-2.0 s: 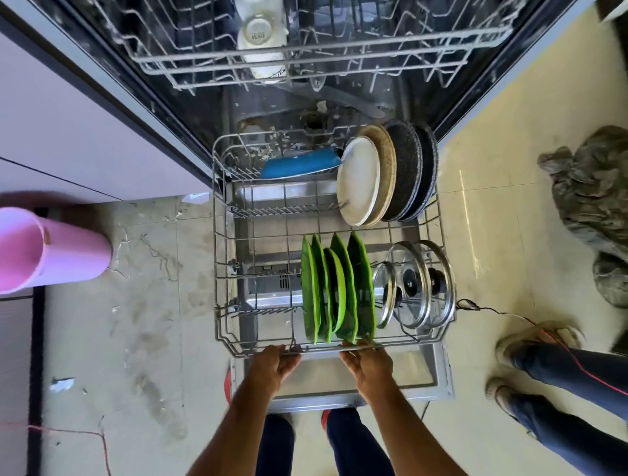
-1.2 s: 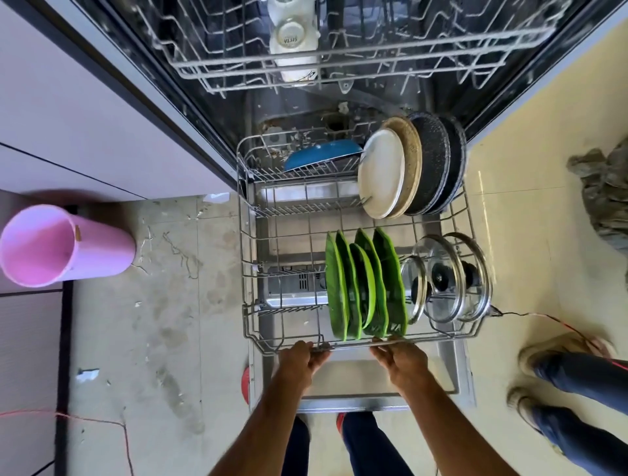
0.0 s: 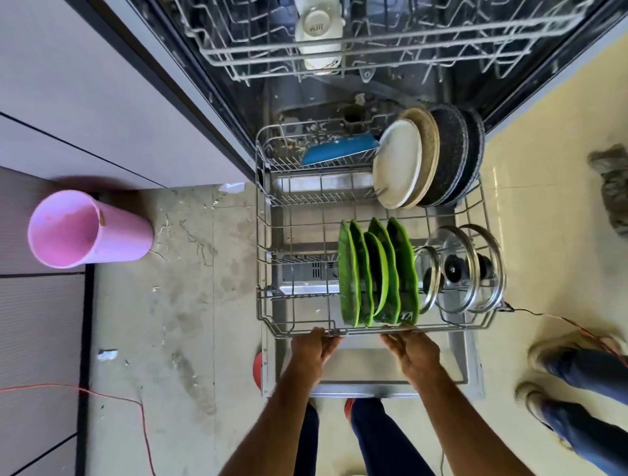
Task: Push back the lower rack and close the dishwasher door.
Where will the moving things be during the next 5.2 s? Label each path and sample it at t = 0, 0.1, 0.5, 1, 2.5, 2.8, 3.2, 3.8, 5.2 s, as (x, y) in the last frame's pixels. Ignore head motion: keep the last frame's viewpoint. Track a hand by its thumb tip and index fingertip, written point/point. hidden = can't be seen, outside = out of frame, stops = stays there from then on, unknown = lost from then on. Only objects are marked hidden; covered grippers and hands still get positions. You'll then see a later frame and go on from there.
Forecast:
left hand: (326, 331)/(332, 335) (328, 335)/(333, 338) (328, 344)/(333, 345) (331, 333)/(337, 331) (269, 285)/(278, 279) (262, 285)/(268, 284) (257, 279)/(261, 276) (254, 267)/(258, 262) (261, 274)/(263, 272)
right hand: (392, 335)/(396, 325) (395, 336)/(397, 327) (389, 327)/(392, 331) (402, 334)/(400, 322) (378, 316)/(385, 313) (371, 321)/(375, 322) (350, 313)/(358, 314) (349, 314)/(348, 306) (352, 314)/(361, 309)

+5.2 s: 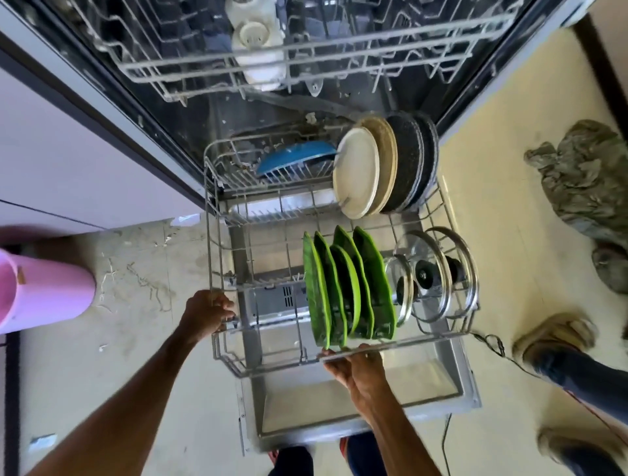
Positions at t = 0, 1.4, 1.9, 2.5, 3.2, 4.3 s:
lower wire dish rack: (334, 250) (335, 246) (324, 244) (315, 238) (317, 245) (323, 210)
left hand: (225, 316)/(227, 313) (282, 407)/(292, 368) (288, 377)/(282, 342) (293, 368)/(293, 352) (284, 371)/(286, 357) (306, 326)/(301, 315)
right hand: (334, 346)/(343, 338) (354, 358)/(358, 356) (331, 350)/(336, 346) (453, 321)/(456, 325) (425, 246)/(434, 260) (446, 215)/(444, 235)

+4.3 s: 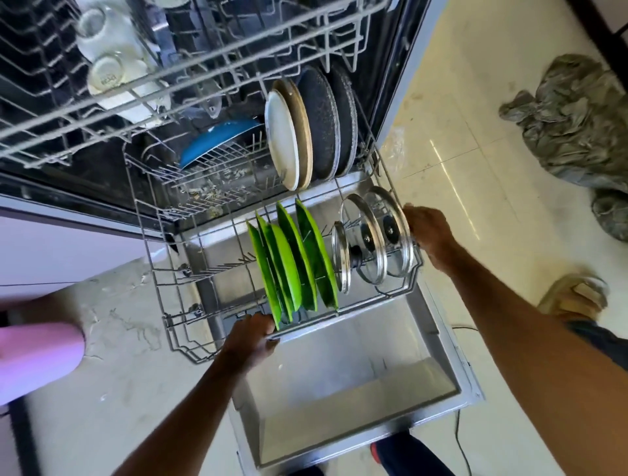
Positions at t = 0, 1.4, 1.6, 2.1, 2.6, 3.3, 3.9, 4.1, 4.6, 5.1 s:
lower wire dish rack: (275, 226) (241, 148) (241, 148) (244, 162) (244, 162) (244, 162) (244, 162) (244, 162) hidden hidden
steel dishwasher door: (316, 319) (316, 319) (316, 319) (316, 319) (316, 319) (324, 338) (348, 472) outside hidden hidden
left hand: (273, 356)/(265, 345) (228, 199)/(206, 181) (223, 197)/(203, 176) (260, 341)/(261, 321) outside (319, 440)/(328, 440) outside outside unknown
right hand: (401, 207)/(404, 230) (294, 165)/(287, 162) (295, 174)/(287, 171) (332, 333)/(319, 330) outside (430, 422)/(389, 416) outside outside unknown

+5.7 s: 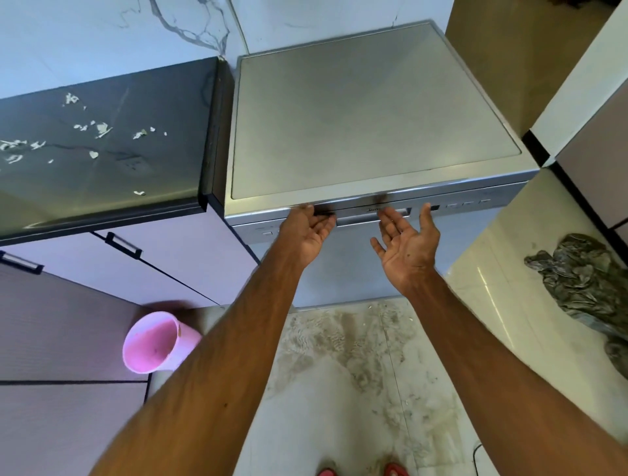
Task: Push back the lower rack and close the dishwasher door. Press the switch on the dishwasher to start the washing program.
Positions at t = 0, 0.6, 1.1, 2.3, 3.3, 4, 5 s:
left hand: (315, 210)/(322, 209) (217, 130)/(224, 119) (203, 56)/(215, 48) outside outside (232, 26)/(238, 12) (271, 256)/(257, 203)
right hand: (422, 207)/(384, 207) (272, 131)/(267, 131) (244, 65)/(246, 59) outside outside (248, 21)/outside (321, 241)/(327, 190)

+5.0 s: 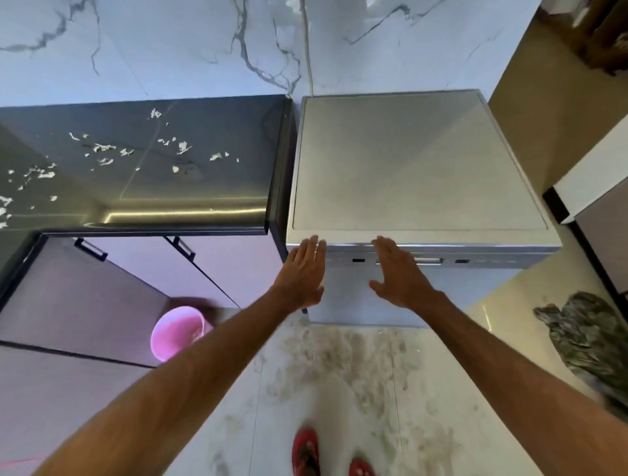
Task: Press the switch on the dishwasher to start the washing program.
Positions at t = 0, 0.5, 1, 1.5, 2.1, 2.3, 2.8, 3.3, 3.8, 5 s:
left hand: (324, 286)/(319, 240) (341, 270)/(318, 233) (343, 265)/(316, 232) (322, 268)/(313, 236) (322, 262)/(310, 236) (323, 264)/(312, 237) stops
right hand: (369, 281)/(379, 238) (339, 271)/(377, 238) (338, 266)/(381, 239) (341, 267)/(382, 241) (350, 267)/(382, 241) (351, 267)/(382, 242) (360, 267)/(383, 242) stops

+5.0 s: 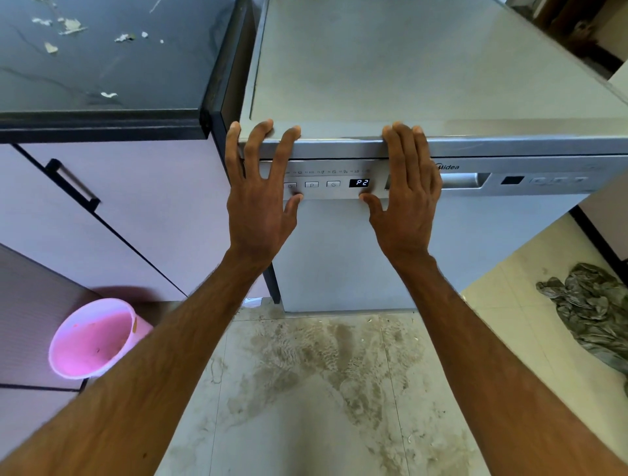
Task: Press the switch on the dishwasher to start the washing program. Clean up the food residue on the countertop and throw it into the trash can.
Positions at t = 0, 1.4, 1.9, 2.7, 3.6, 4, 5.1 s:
small curved white food scrap: (109, 95) (109, 95) (109, 95) hidden (69, 61) (26, 65) outside
right hand: (364, 187)/(401, 133) outside outside (107, 91)/(108, 95) outside (111, 44)/(168, 24) (109, 43)/(98, 51)

